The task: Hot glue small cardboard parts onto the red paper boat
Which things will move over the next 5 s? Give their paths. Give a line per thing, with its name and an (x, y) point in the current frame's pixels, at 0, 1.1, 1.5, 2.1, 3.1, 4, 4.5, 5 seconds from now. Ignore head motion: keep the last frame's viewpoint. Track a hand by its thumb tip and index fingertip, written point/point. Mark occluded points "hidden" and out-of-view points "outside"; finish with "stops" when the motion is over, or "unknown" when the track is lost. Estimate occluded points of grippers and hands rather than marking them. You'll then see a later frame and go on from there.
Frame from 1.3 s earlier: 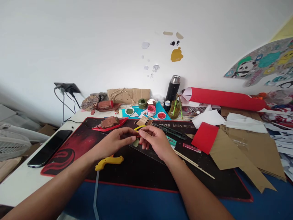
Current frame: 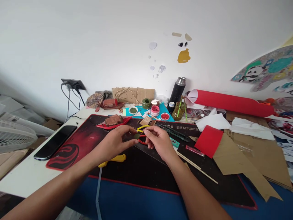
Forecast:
red paper boat with cardboard cabin: (114, 122) (114, 122) (114, 122) (115, 122) (113, 122) (113, 122) (117, 119) (127, 120)
small oar with green blade and thin stick: (138, 136) (90, 122) (94, 123) (98, 125) (112, 137) (104, 118) (114, 113) (115, 114)
left hand: (139, 139)/(136, 135) (92, 124)/(91, 126) unknown
right hand: (143, 130)/(143, 132) (134, 135)/(135, 139) (129, 124)/(129, 126) (126, 115)/(125, 117) (120, 136)/(122, 139) (124, 127)/(122, 126) (125, 122)/(123, 117) (130, 123)/(129, 119)

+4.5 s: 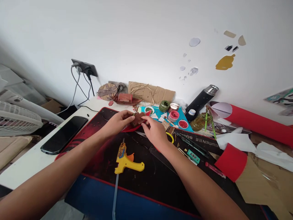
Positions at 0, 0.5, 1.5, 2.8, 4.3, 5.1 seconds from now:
red paper boat with cardboard cabin: (137, 121) (145, 123) stops
small oar with green blade and thin stick: (134, 114) (135, 115) (130, 131) (130, 132) (130, 132) (117, 128)
left hand: (138, 117)/(136, 118) (137, 119)/(134, 119) (131, 135)/(124, 133) (132, 136)/(126, 133) (132, 136)/(126, 133) (120, 133)/(115, 131)
right hand: (143, 124)/(141, 118) (149, 127)/(147, 122) (154, 130)/(151, 128) (152, 132)/(148, 131) (150, 133)/(147, 133) (128, 172)/(130, 156)

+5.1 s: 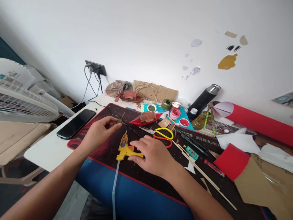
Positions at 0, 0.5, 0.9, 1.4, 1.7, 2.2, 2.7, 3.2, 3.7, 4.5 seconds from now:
yellow hot glue gun: (125, 151) (125, 150) (130, 145) (153, 135) stops
small oar with green blade and thin stick: (120, 120) (118, 122) (113, 118) (124, 125) (128, 130) (130, 133) stops
left hand: (123, 124)/(118, 123) (118, 126)/(117, 125) (114, 123)/(114, 122) (125, 127)/(124, 128) (129, 133)/(126, 133) (131, 136)/(129, 136) stops
right hand: (127, 157)/(130, 145) (128, 160)/(128, 147) (134, 150)/(132, 144) (147, 136)/(145, 142) (149, 137)/(145, 142) (147, 140)/(148, 154) (147, 139)/(145, 148) stops

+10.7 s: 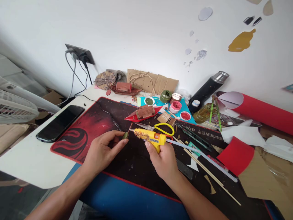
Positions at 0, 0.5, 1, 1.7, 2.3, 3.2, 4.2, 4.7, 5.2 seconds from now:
yellow hot glue gun: (152, 137) (151, 137) (119, 143) (108, 143) stops
small oar with green blade and thin stick: (127, 134) (120, 129) (90, 113) (106, 115) (124, 117) (125, 116) (127, 118) stops
left hand: (127, 139)/(125, 137) (119, 134)/(117, 133) (87, 118)/(88, 117) (106, 120)/(104, 119) (124, 121)/(120, 119) (127, 119)/(120, 116) (128, 120)/(122, 118) stops
right hand: (146, 141)/(148, 152) (145, 141)/(145, 146) (113, 151)/(119, 145) (135, 123)/(136, 122) (147, 119)/(149, 99) (149, 117)/(149, 104) stops

